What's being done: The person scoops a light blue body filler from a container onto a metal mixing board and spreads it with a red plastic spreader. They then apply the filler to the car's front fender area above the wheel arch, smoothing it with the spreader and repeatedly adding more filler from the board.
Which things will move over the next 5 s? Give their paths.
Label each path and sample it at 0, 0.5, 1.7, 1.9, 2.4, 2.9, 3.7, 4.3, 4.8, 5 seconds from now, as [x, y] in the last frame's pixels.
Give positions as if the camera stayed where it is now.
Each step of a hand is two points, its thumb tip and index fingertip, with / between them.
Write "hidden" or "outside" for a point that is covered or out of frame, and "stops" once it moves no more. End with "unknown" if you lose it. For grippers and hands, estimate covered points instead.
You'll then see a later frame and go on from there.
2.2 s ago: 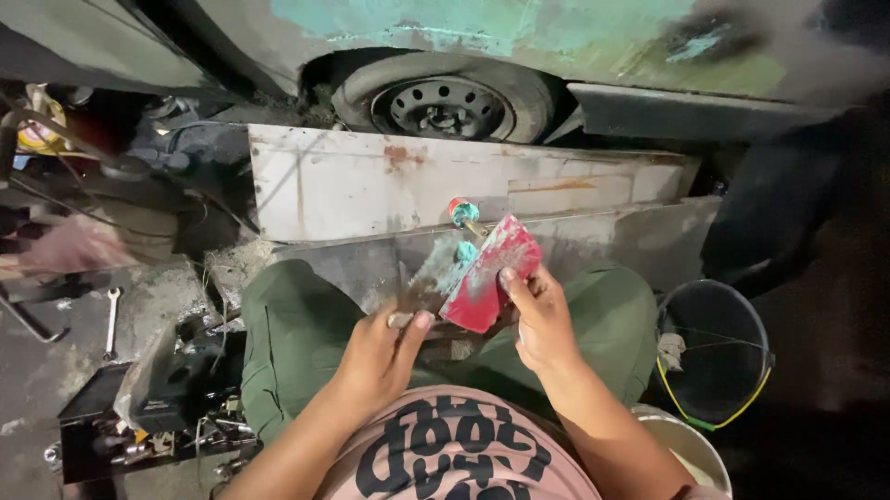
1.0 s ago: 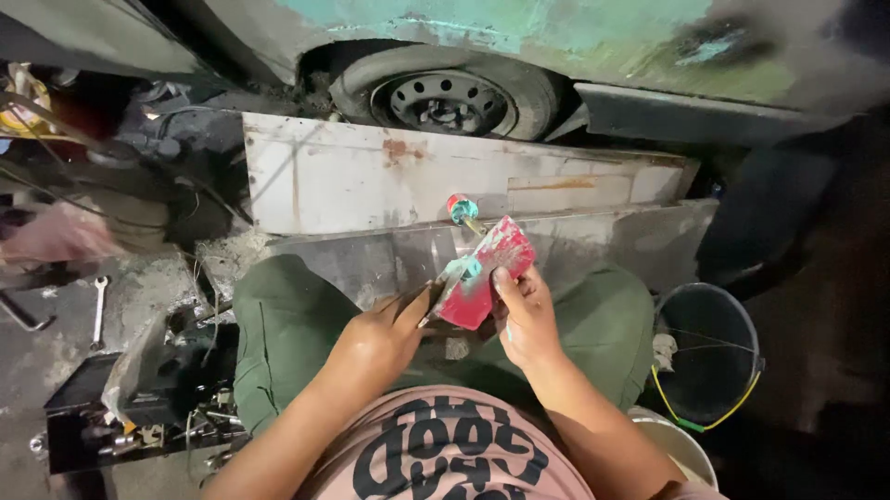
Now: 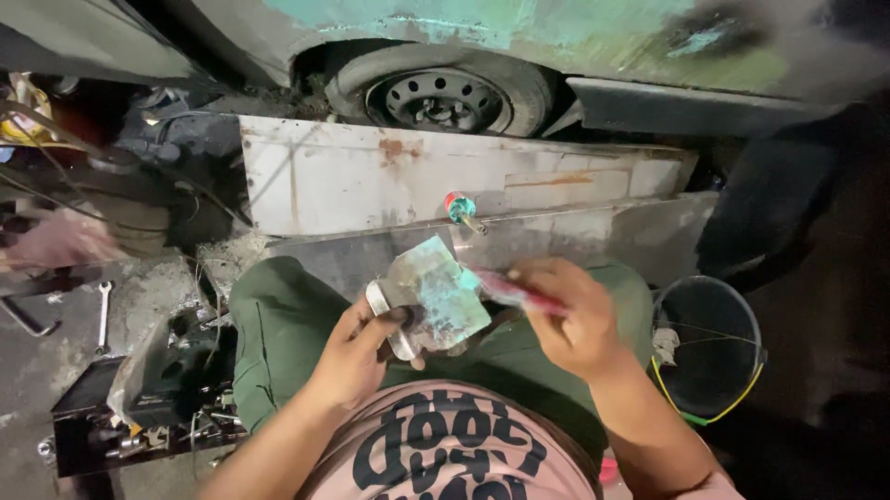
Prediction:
wide metal putty scraper: [428, 296] [436, 310] [453, 281] [453, 281] [424, 279] [437, 303] [433, 304] [438, 276] [438, 299] [430, 308]
red plastic spreader: [517, 293] [503, 300] [490, 273] [490, 275] [537, 268] [509, 301] [499, 274] [493, 270] [501, 291] [494, 301]
left hand: [408, 316]/[420, 302] [414, 326]/[426, 300] [421, 312]/[448, 289] [413, 311]/[450, 279] [402, 308]/[402, 308] [412, 319]/[426, 291] [426, 323]/[431, 290] [407, 308]/[434, 277] [419, 320]/[434, 301] [406, 322]/[423, 294]
right hand: [518, 294]/[516, 286] [522, 326]/[505, 294] [496, 284]/[499, 276] [495, 283]/[495, 274] [545, 288]/[549, 278] [511, 337]/[511, 296] [516, 289]/[512, 278] [507, 282]/[513, 280] [515, 312]/[500, 286] [517, 307]/[496, 300]

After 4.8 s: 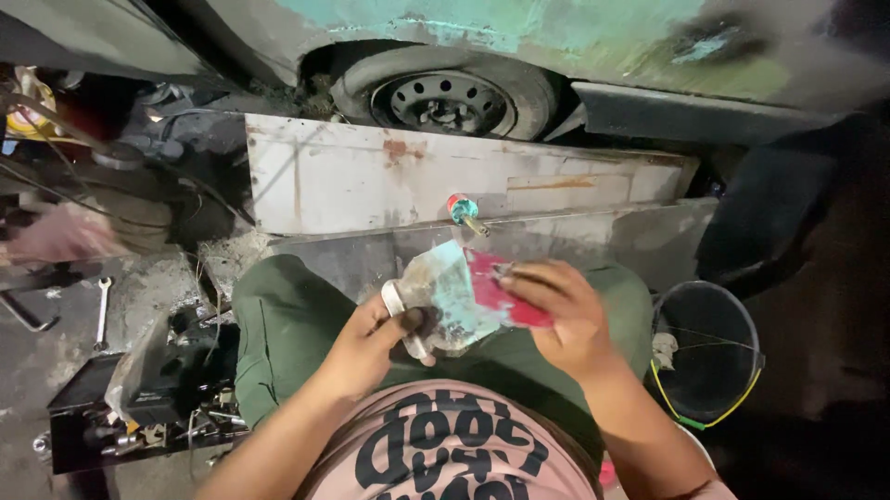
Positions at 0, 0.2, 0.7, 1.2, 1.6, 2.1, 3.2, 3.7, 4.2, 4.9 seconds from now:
wide metal putty scraper: [442, 297] [434, 306] [430, 279] [457, 281] [439, 280] [440, 304] [445, 308] [460, 279] [443, 284] [438, 305]
red plastic spreader: [506, 290] [498, 300] [531, 283] [493, 277] [485, 285] [517, 300] [513, 282] [490, 281] [489, 280] [498, 298]
left hand: [424, 318]/[438, 299] [411, 319]/[427, 293] [412, 318]/[406, 329] [405, 320]/[446, 288] [403, 304]/[436, 274] [416, 322]/[430, 302] [415, 337]/[425, 309] [423, 303]/[452, 278] [409, 307]/[446, 284] [430, 321]/[445, 307]
right hand: [519, 311]/[505, 285] [521, 307]/[501, 299] [544, 303]/[548, 294] [504, 287]/[494, 265] [498, 292]/[497, 285] [550, 333]/[512, 294] [539, 296]/[522, 277] [497, 293]/[498, 292] [493, 291]/[491, 286] [533, 309]/[500, 295]

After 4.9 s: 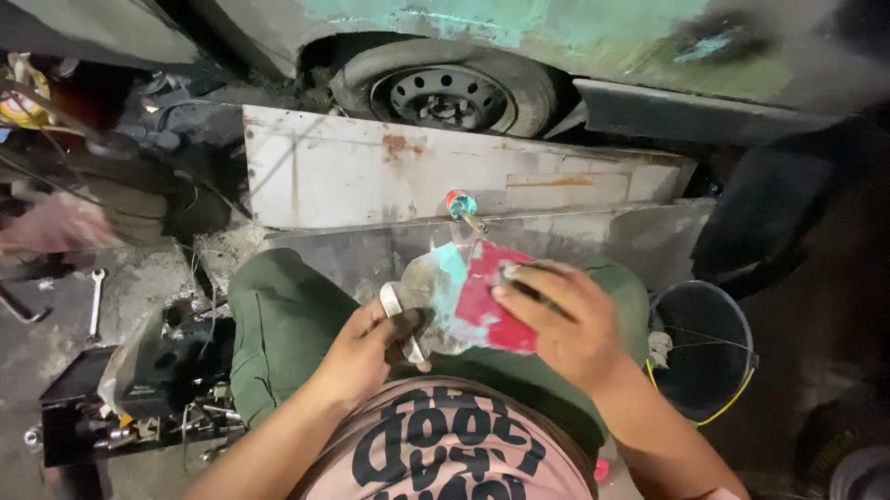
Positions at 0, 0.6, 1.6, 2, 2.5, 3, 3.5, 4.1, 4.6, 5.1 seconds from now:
wide metal putty scraper: [434, 301] [414, 272] [410, 273] [422, 293] [443, 290] [444, 296] [444, 284] [423, 293] [415, 277] [474, 294]
red plastic spreader: [495, 296] [508, 278] [534, 256] [502, 289] [502, 283] [486, 279] [487, 280] [516, 289] [503, 277] [511, 250]
left hand: [426, 317]/[441, 304] [395, 308]/[402, 314] [393, 289]/[391, 294] [396, 313]/[410, 289] [427, 323]/[431, 290] [425, 332]/[431, 292] [403, 319]/[435, 286] [403, 300]/[413, 300] [391, 307]/[402, 288] [437, 318]/[476, 296]
right hand: [530, 307]/[497, 293] [522, 294]/[523, 289] [548, 283]/[545, 272] [512, 307]/[507, 284] [518, 294]/[516, 288] [503, 291]/[494, 275] [499, 293]/[499, 293] [517, 291]/[513, 277] [534, 288]/[517, 279] [492, 271]/[498, 263]

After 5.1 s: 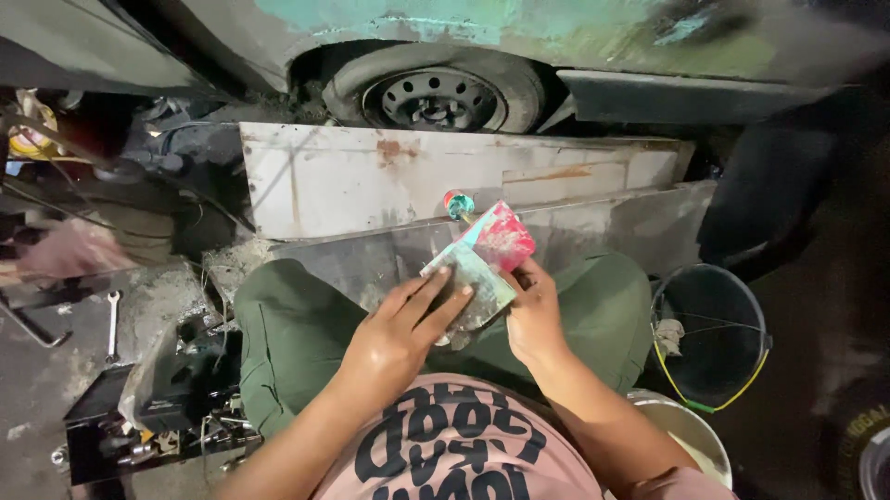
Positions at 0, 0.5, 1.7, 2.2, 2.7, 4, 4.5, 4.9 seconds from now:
wide metal putty scraper: [464, 287] [426, 262] [417, 283] [431, 281] [417, 273] [461, 285] [439, 273] [430, 270]
red plastic spreader: [501, 243] [485, 272] [507, 281] [486, 272] [501, 262] [503, 259] [495, 272] [521, 269]
left hand: [430, 314]/[465, 289] [393, 289]/[424, 262] [410, 307]/[412, 305] [397, 315]/[428, 280] [390, 308]/[385, 321] [427, 318]/[450, 287] [410, 296]/[434, 264] [410, 290]/[422, 302]
right hand: [483, 264]/[488, 256] [495, 292]/[498, 286] [514, 297]/[519, 287] [497, 284]/[501, 282] [512, 270]/[515, 261] [497, 273]/[500, 270] [503, 279]/[509, 275] [525, 284]/[518, 272]

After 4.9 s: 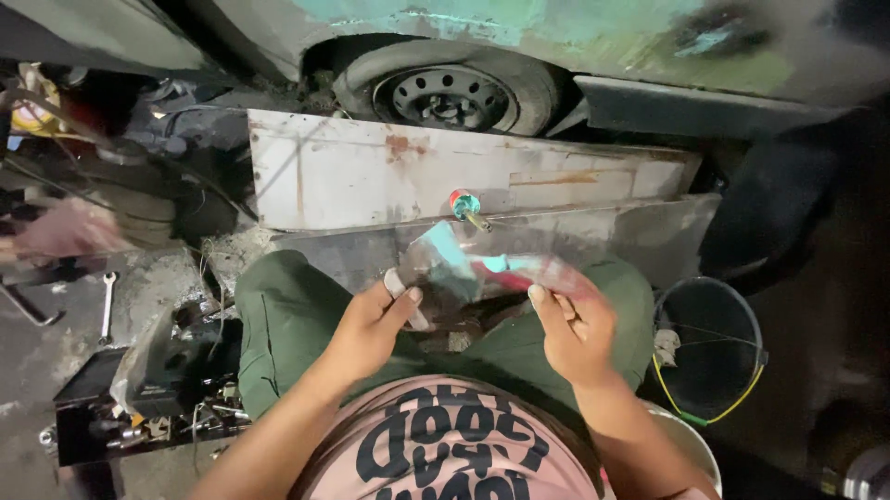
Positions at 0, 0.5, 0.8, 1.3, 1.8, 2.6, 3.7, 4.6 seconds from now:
wide metal putty scraper: [437, 271] [427, 290] [430, 273] [458, 275] [444, 263] [419, 283] [425, 293] [421, 264]
red plastic spreader: [531, 275] [521, 283] [539, 270] [509, 259] [503, 276] [517, 289] [506, 276] [555, 270]
left hand: [416, 290]/[428, 304] [401, 317]/[418, 298] [418, 305]/[427, 288] [421, 300]/[448, 276] [403, 284]/[435, 253] [388, 305]/[404, 289] [392, 311]/[411, 288] [393, 293]/[407, 282]
right hand: [534, 291]/[527, 278] [543, 301]/[520, 280] [541, 286]/[550, 272] [504, 271]/[504, 263] [512, 288]/[513, 279] [539, 318]/[516, 287] [516, 284]/[521, 278] [549, 275]/[543, 263]

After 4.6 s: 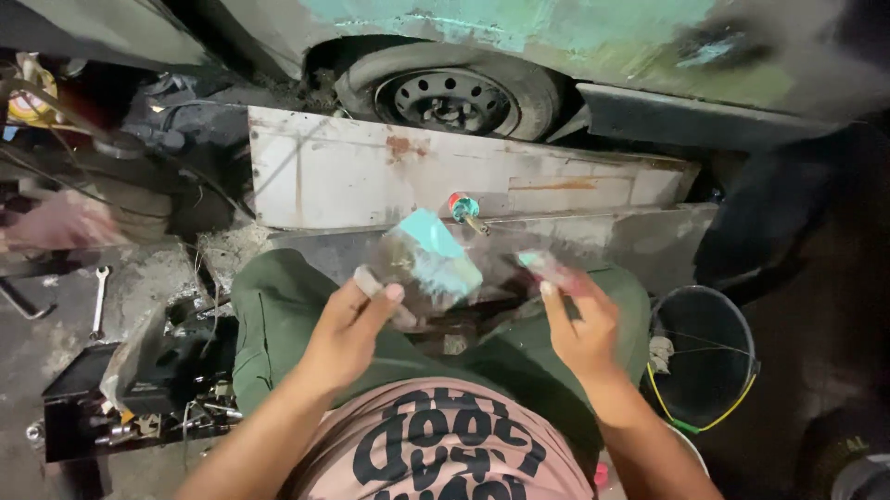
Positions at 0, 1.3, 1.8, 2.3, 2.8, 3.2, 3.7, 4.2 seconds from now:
wide metal putty scraper: [421, 265] [411, 202] [387, 5] outside [420, 230] [431, 255] [421, 223] [451, 238]
red plastic spreader: [555, 275] [551, 246] [570, 274] [546, 275] [536, 221] [503, 252] [536, 238] [498, 235]
left hand: [392, 294]/[407, 283] [391, 202]/[385, 213] [381, 22]/[404, 3] outside [388, 239]/[389, 257] [407, 260]/[414, 257] [397, 261]/[408, 271] [428, 273]/[447, 237]
right hand: [549, 280]/[544, 268] [565, 261]/[568, 247] [583, 289]/[585, 288] [556, 294]/[561, 294] [535, 232]/[530, 224] [523, 269]/[501, 251] [545, 255]/[550, 254] [512, 243]/[513, 242]

